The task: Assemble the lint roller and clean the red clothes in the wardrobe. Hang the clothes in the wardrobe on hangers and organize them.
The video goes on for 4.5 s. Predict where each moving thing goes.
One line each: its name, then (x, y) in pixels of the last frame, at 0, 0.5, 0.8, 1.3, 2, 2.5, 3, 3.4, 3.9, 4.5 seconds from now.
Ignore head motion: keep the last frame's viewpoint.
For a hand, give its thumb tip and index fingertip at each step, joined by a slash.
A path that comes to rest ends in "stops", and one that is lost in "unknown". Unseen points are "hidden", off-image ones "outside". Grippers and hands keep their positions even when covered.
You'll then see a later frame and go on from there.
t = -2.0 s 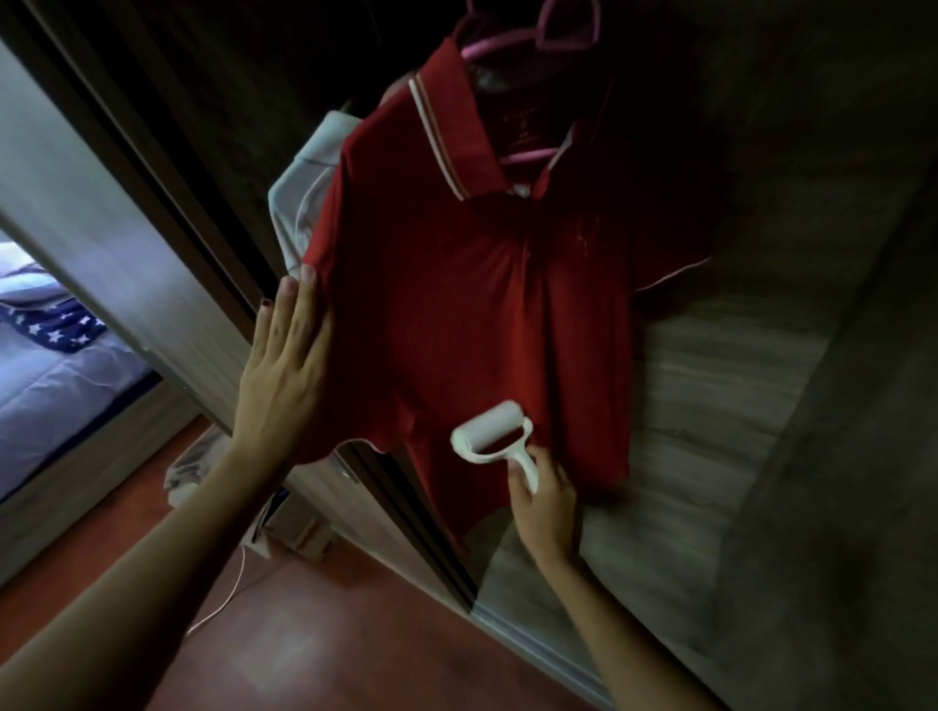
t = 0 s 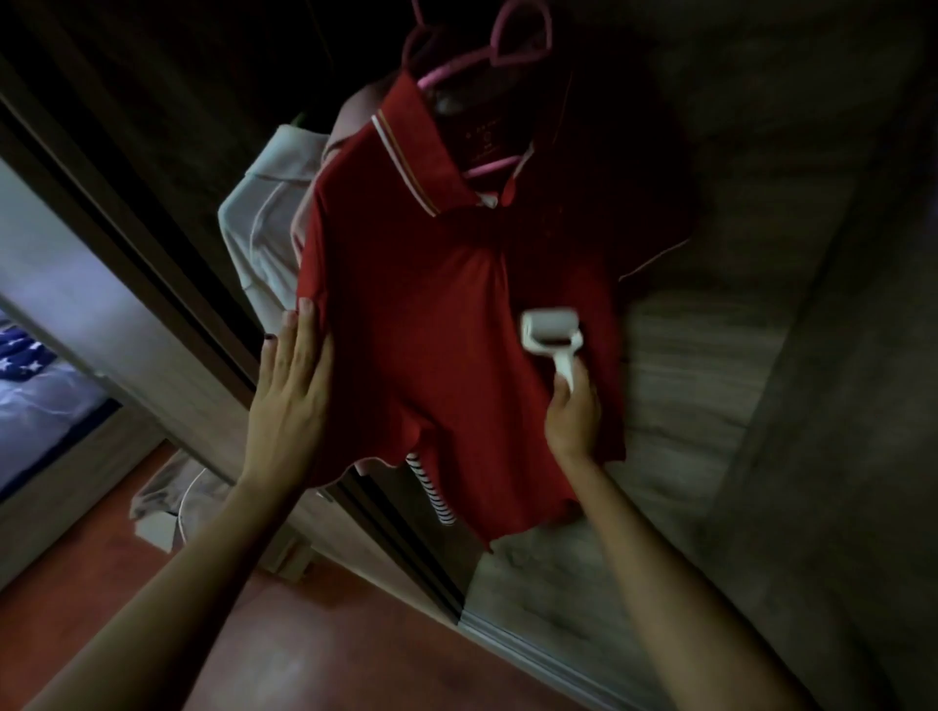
white lint roller: (553, 337) (570, 385) (602, 402) hidden hidden hidden hidden hidden hidden hidden
red polo shirt with white trim: (462, 323) (475, 316) (505, 320) (511, 158) stops
left hand: (366, 451)/(327, 319) (417, 446)/(373, 335) (442, 402)/(434, 319) outside unknown
right hand: (562, 378)/(573, 357) (586, 433)/(598, 404) (626, 468)/(643, 428) unknown

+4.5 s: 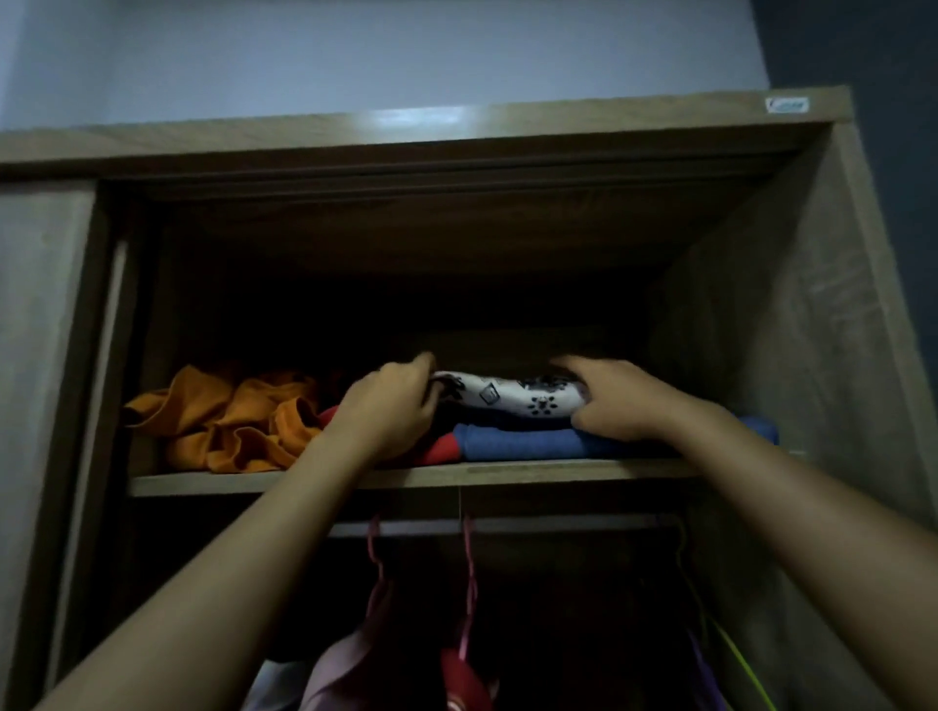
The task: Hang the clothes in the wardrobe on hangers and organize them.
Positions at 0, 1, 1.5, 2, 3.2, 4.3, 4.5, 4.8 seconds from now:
folded black-and-white patterned garment: (506, 393) (579, 406) (581, 414) stops
red polo shirt with yellow and blue trim: (425, 447) (425, 447) (425, 447) (425, 447) (269, 365) hidden hidden hidden
left hand: (440, 382)/(432, 377) (541, 359)/(528, 392) (543, 424)/(529, 440) (460, 368)/(442, 345) (273, 434)/(284, 381) outside outside outside
right hand: (573, 416)/(548, 354) (604, 337)/(620, 361) (605, 398)/(608, 422) (517, 373)/(544, 335) (326, 393)/(341, 363) outside outside outside

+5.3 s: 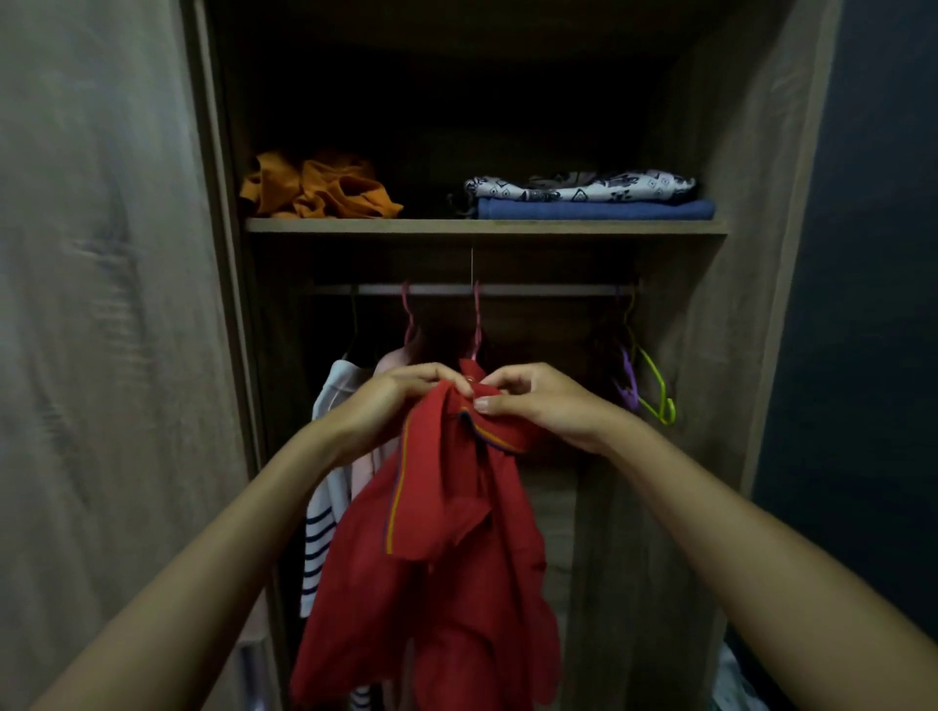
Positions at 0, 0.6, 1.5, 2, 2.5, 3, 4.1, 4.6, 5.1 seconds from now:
red polo shirt with yellow and blue trim: (440, 550) (478, 532) (448, 444) (472, 402) (464, 393) (443, 442) (443, 485) (465, 482) (498, 474)
purple plastic hanger: (627, 378) hidden hidden (570, 350) (564, 324) (539, 296) (479, 394) (511, 382) (546, 369)
left hand: (450, 390)/(471, 393) (406, 374)/(426, 366) (472, 323)/(471, 319) (460, 324)/(460, 320) (455, 320)/(449, 323) (444, 317)/(435, 322) (446, 319)/(439, 329) (429, 381)/(426, 394) (477, 393)/(476, 393)
right hand: (471, 405)/(468, 400) (503, 379)/(495, 371) (590, 372)/(602, 358) (586, 330)/(586, 326) (574, 301)/(566, 307) (557, 294)/(555, 315) (482, 365)/(490, 384) (501, 343)/(515, 369) (483, 371)/(477, 412)

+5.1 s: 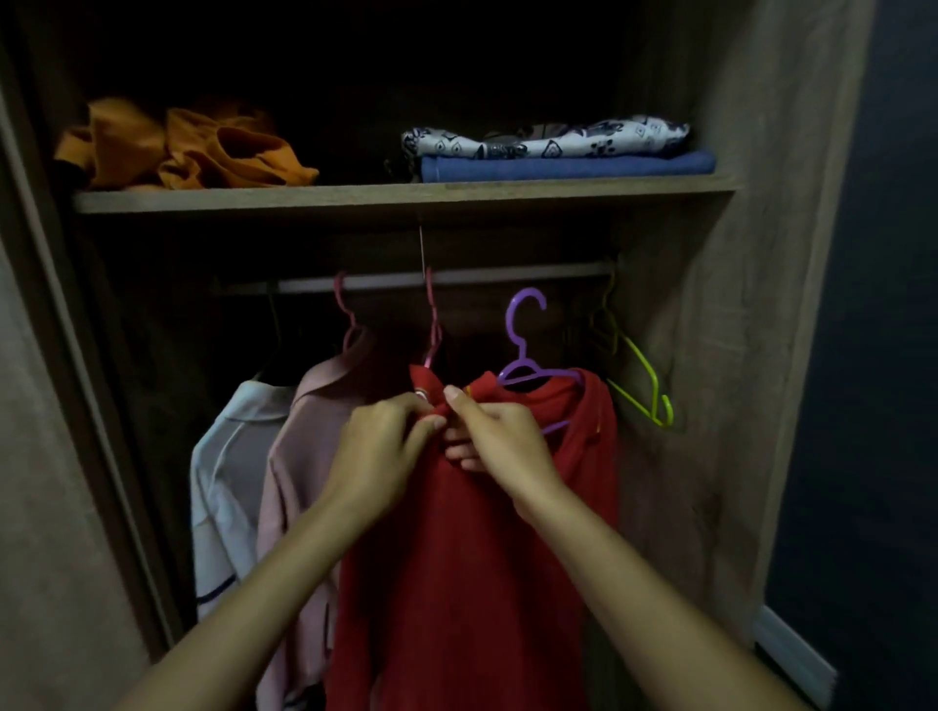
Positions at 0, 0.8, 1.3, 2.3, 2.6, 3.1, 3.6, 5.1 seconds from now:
red polo shirt with yellow and blue trim: (476, 557) (519, 470) (550, 488) stops
purple plastic hanger: (528, 378) (500, 305) (494, 280) stops
orange T-shirt: (183, 150) (183, 150) (183, 150) (237, 155) (235, 134) (318, 320) (383, 524) (388, 626)
left hand: (439, 415)/(438, 414) (436, 411)/(431, 347) (418, 450)/(417, 369) (225, 170)/(202, 142) (219, 140)/(202, 169) (303, 340)/(277, 385) (298, 443)/(318, 465) (286, 470)/(305, 487)
right hand: (444, 385)/(441, 437) (494, 333)/(500, 346) (500, 417)/(508, 352) (254, 178)/(233, 104) (255, 145)/(233, 124) (397, 322)/(380, 353) (496, 335)/(481, 343) (531, 404)/(535, 416)

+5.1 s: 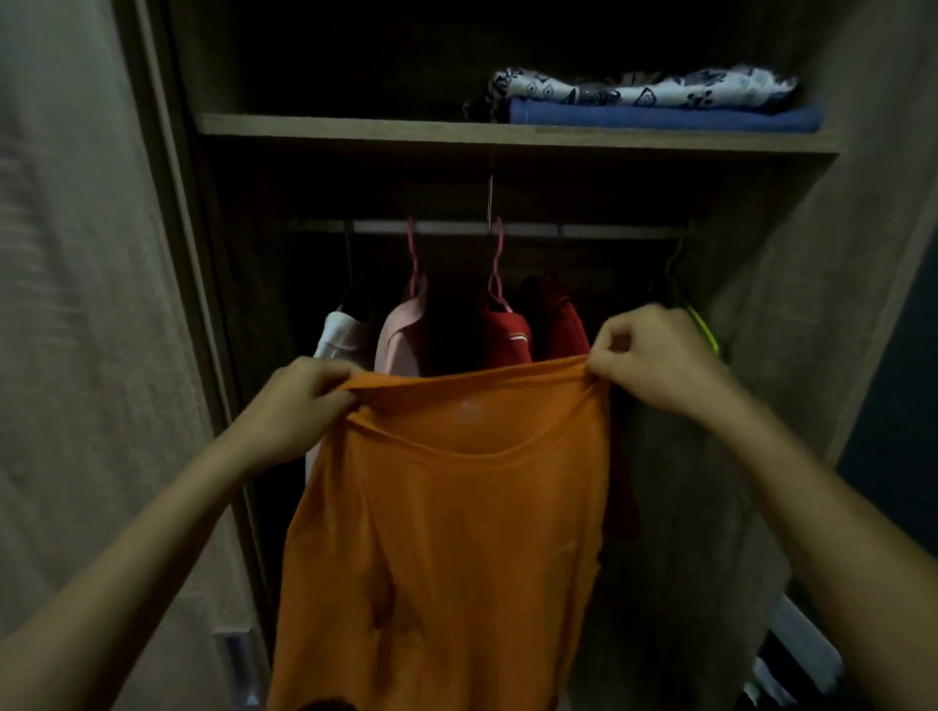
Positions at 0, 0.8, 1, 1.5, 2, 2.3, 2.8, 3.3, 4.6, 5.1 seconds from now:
orange T-shirt: (447, 535) (497, 437) (487, 423) (469, 414) (451, 460) (416, 512) (362, 589) (309, 618) (282, 616) (352, 642)
lime green plastic hanger: (701, 328) (701, 328) (671, 330) (658, 301) (665, 327) (540, 347) (514, 330) (494, 305) (396, 441) (421, 488)
left hand: (366, 390)/(383, 407) (534, 262)/(544, 276) (520, 272)/(535, 283) (483, 285)/(494, 296) (478, 297)/(487, 308) (444, 317)/(442, 342) (406, 361)/(395, 397) (370, 376)/(375, 412) (298, 281)/(330, 346) (325, 357)/(329, 386)
right hand: (595, 356)/(599, 367) (647, 324)/(674, 306) (640, 303)/(674, 311) (633, 281)/(628, 282) (610, 284)/(607, 306) (558, 305)/(561, 345) (543, 311)/(566, 315) (569, 350)/(558, 322) (459, 480)/(444, 468) (440, 466)/(416, 454)

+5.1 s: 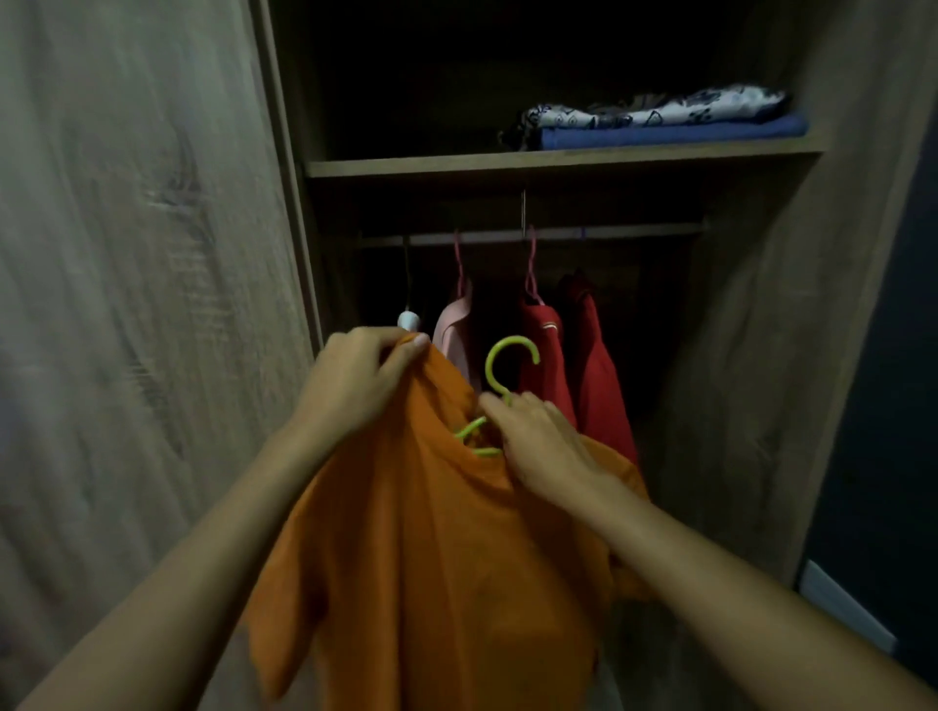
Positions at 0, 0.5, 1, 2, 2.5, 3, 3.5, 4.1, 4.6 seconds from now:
orange T-shirt: (447, 542) (502, 540) (527, 531) (687, 495) (668, 402) (652, 408) stops
lime green plastic hanger: (495, 422) (541, 393) (559, 366) (694, 355) (642, 268) (633, 285) stops
left hand: (420, 332)/(419, 356) (416, 417)/(429, 412) (445, 411)/(456, 410) (632, 350)/(636, 323) (601, 367)/(589, 321) (598, 358)/(587, 323) (592, 354)/(579, 319) (403, 338)/(381, 284) (307, 405)/(281, 341)
right hand: (501, 420)/(482, 412) (537, 368)/(521, 378) (565, 342)/(547, 354) (693, 397)/(677, 393) (644, 290)/(633, 299) (642, 326)/(658, 283) (643, 356)/(663, 310) (476, 395)/(515, 340) (323, 492)/(357, 437)

